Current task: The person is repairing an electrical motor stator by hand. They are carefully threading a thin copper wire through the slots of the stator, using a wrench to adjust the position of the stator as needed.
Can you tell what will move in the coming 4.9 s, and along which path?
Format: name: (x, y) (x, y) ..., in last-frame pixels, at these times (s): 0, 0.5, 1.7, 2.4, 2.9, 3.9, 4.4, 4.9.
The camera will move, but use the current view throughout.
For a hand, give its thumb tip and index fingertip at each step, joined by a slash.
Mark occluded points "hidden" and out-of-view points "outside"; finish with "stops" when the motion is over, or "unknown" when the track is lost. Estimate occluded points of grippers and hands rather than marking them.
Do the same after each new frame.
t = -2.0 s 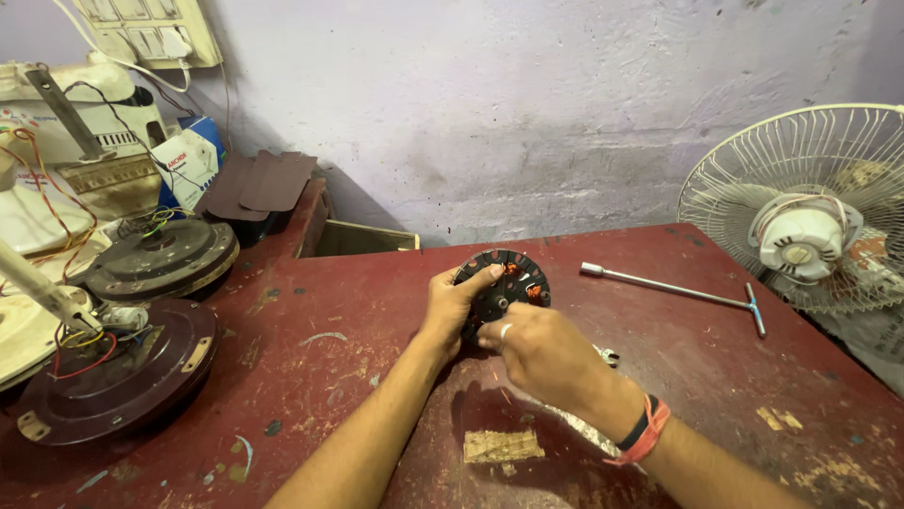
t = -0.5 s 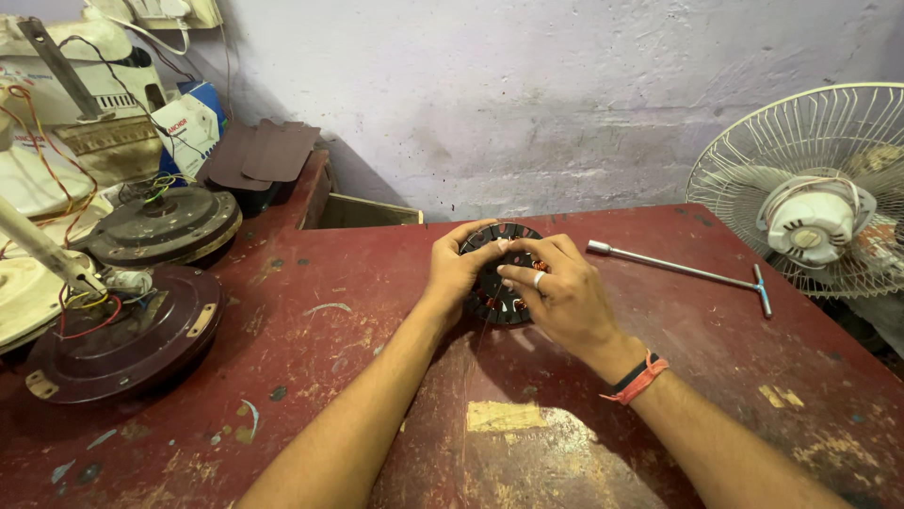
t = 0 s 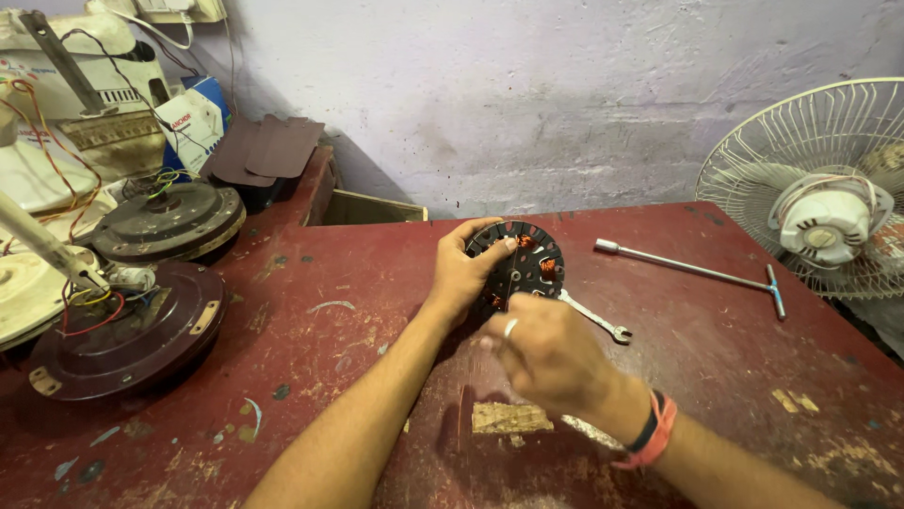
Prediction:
thin copper wire: (508, 286) (497, 324) (485, 312) (509, 324) (528, 334) (562, 377) (539, 380) (520, 276)
left hand: (512, 244)/(503, 225) (514, 244)/(505, 224) (506, 240)/(502, 224) (507, 242)/(503, 225) (488, 260)/(513, 224) (519, 261)/(514, 252) (505, 244)/(501, 236) (498, 242)/(498, 227)
right hand: (486, 342)/(497, 342) outside/(456, 508) (512, 285)/(507, 277) (457, 455)/(456, 445) (533, 279)/(543, 272) (565, 253)/(558, 256) (520, 314)/(513, 287) (524, 289)/(519, 254)

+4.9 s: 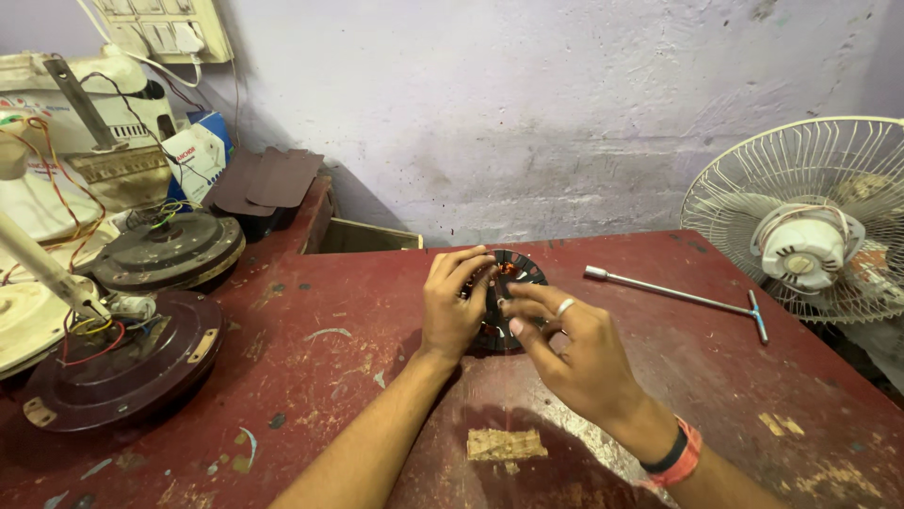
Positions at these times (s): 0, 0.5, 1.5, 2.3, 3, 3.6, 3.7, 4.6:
thin copper wire: (511, 304) (523, 412) (542, 363) (524, 386) (531, 396) (533, 388) (532, 389) (534, 404)
right hand: (515, 317)/(510, 283) (511, 325)/(511, 349) (535, 296)/(542, 282) (531, 321)/(512, 295) (513, 311)/(506, 289) (522, 293)/(520, 281) (521, 296)/(518, 284) (519, 297)/(521, 290)

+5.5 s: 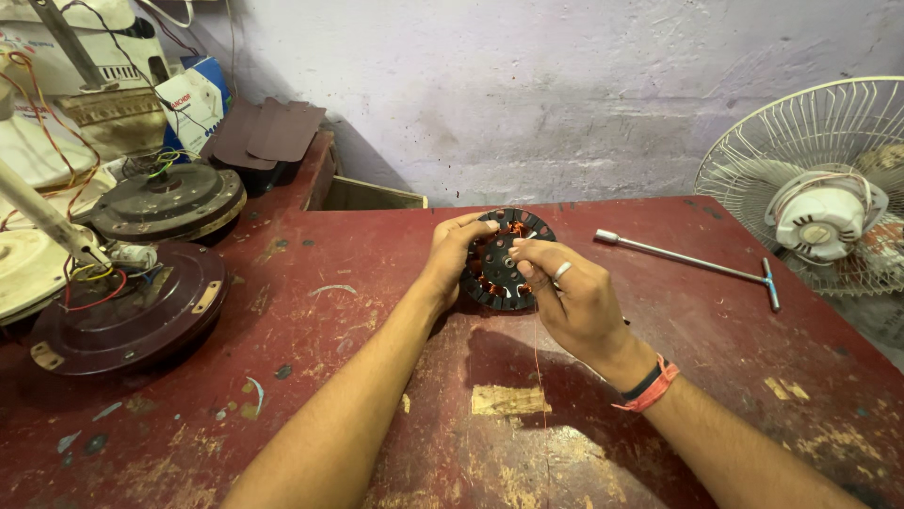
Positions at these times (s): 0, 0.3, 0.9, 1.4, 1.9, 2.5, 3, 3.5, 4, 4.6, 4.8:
black motor stator with copper coils: (507, 260) (508, 261) (507, 263) (510, 259) (511, 259) (516, 253) (536, 261) (532, 262) (529, 265) (516, 262) (522, 259)
thin copper wire: (537, 361) (535, 365) (524, 351) (510, 354) (496, 294) (530, 262) (531, 308) (532, 307) (511, 328) (507, 301) (524, 263)
left hand: (491, 224)/(502, 225) (495, 224)/(506, 224) (492, 227)/(501, 234) (489, 225)/(497, 233) (490, 224)/(494, 237) (510, 220)/(513, 227) (519, 238)/(531, 236) (522, 240)/(538, 221) (538, 242)/(534, 221) (526, 235)/(526, 219) (521, 234)/(520, 215)
right hand: (522, 264)/(518, 252) (520, 263)/(518, 251) (508, 270)/(506, 256) (506, 291)/(501, 286) (465, 417)/(472, 407) (568, 231)/(568, 217) (547, 244)/(568, 200) (543, 246)/(554, 223) (575, 248)/(575, 232) (526, 268)/(531, 259) (509, 335)/(500, 329)

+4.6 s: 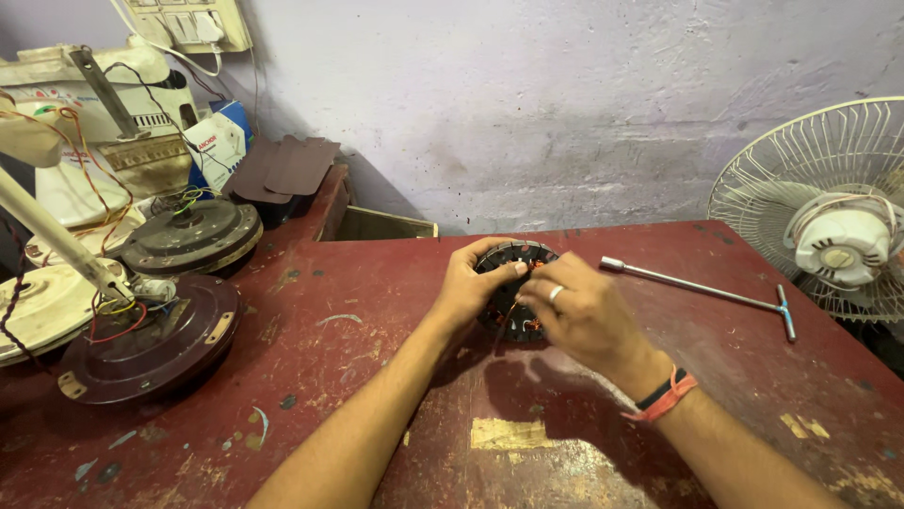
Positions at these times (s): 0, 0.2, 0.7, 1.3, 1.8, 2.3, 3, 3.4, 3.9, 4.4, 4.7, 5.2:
thin copper wire: (501, 332) (516, 295) (485, 351) (511, 277) (534, 268) (536, 265) (514, 364) (519, 297) (548, 352) (542, 346) (540, 350) (539, 359)
left hand: (522, 265)/(523, 249) (517, 264)/(517, 245) (508, 263)/(509, 234) (495, 275)/(516, 256) (495, 264)/(498, 255) (512, 256)/(504, 244) (507, 250)/(507, 231) (517, 251)/(507, 226) (517, 261)/(507, 236) (506, 253)/(513, 251) (504, 251)/(513, 260) (509, 255)/(516, 259)
right hand: (520, 299)/(525, 290) (503, 368)/(493, 362) (457, 486)/(451, 465) (527, 312)/(524, 301) (556, 272)/(556, 261) (561, 271)/(561, 258) (533, 288)/(540, 257) (517, 313)/(514, 317) (556, 278)/(554, 289) (549, 288)/(546, 298) (543, 290)/(539, 307) (542, 290)/(540, 307)

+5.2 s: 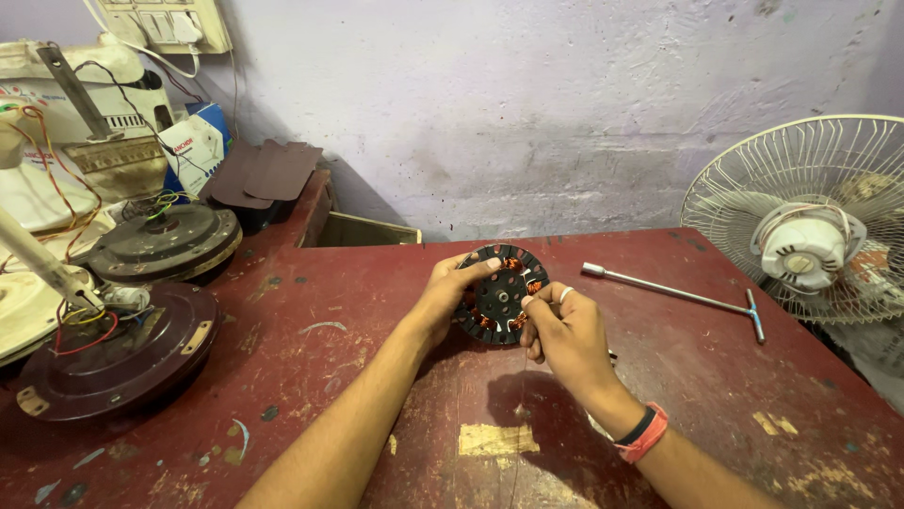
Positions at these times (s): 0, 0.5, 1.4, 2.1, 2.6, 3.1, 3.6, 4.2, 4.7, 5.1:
black motor stator with copper coils: (501, 294) (501, 293) (502, 293) (501, 293) (499, 291) (488, 295) (472, 304) (468, 303) (475, 310) (482, 319)
open-ended steel wrench: (598, 347) (598, 347) (598, 347) (598, 347) (586, 338) (579, 332) (574, 329) (559, 296) (545, 310) (546, 322)
thin copper wire: (525, 365) (509, 300) (508, 303) (502, 321) (492, 301) hidden hidden hidden hidden hidden
left hand: (495, 262)/(502, 266) (493, 262)/(499, 264) (499, 272)/(497, 263) (499, 268)/(491, 244) (477, 249)/(485, 238) (472, 234)/(491, 247) (480, 259)/(503, 257) (473, 254)/(502, 251) (499, 274)/(520, 271) (511, 293)/(533, 283)
right hand: (528, 297)/(526, 314) (512, 319)/(516, 337) (512, 370)/(533, 383) (496, 405)/(514, 415) (515, 323)/(526, 343) (533, 324)/(514, 308) (580, 331)/(583, 317) (552, 297)/(550, 293) (540, 308)/(537, 294) (547, 325)/(537, 309)

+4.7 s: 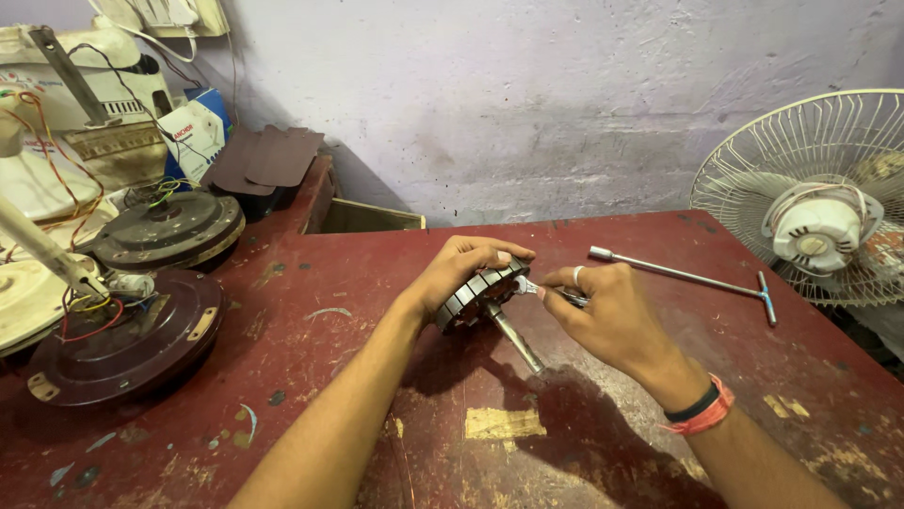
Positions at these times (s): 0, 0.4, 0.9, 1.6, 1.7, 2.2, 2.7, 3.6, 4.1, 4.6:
black motor stator with copper coils: (480, 296) (488, 304) (474, 293) (484, 305) (476, 300) (473, 287) (474, 291) (501, 300) (486, 291) (490, 292)
open-ended steel wrench: (552, 293) (554, 304) (516, 296) (544, 311) (534, 308) (548, 278) (527, 291) (577, 267) (584, 287) (575, 296)
left hand: (505, 260)/(526, 256) (516, 278)/(538, 268) (480, 241)/(504, 241) (511, 276)/(534, 271) (499, 265)/(521, 259) (476, 233)/(494, 237) (481, 240)/(505, 245) (519, 249)/(520, 249) (480, 241)/(487, 235) (492, 261)/(497, 238)
right hand: (546, 293)/(543, 279) (553, 311)/(543, 294) (516, 302)/(511, 283) (545, 314)/(532, 298) (527, 309)/(519, 295) (538, 275)/(537, 265) (522, 294)/(515, 277) (567, 260)/(570, 246) (580, 286)/(588, 283) (575, 298)/(585, 298)

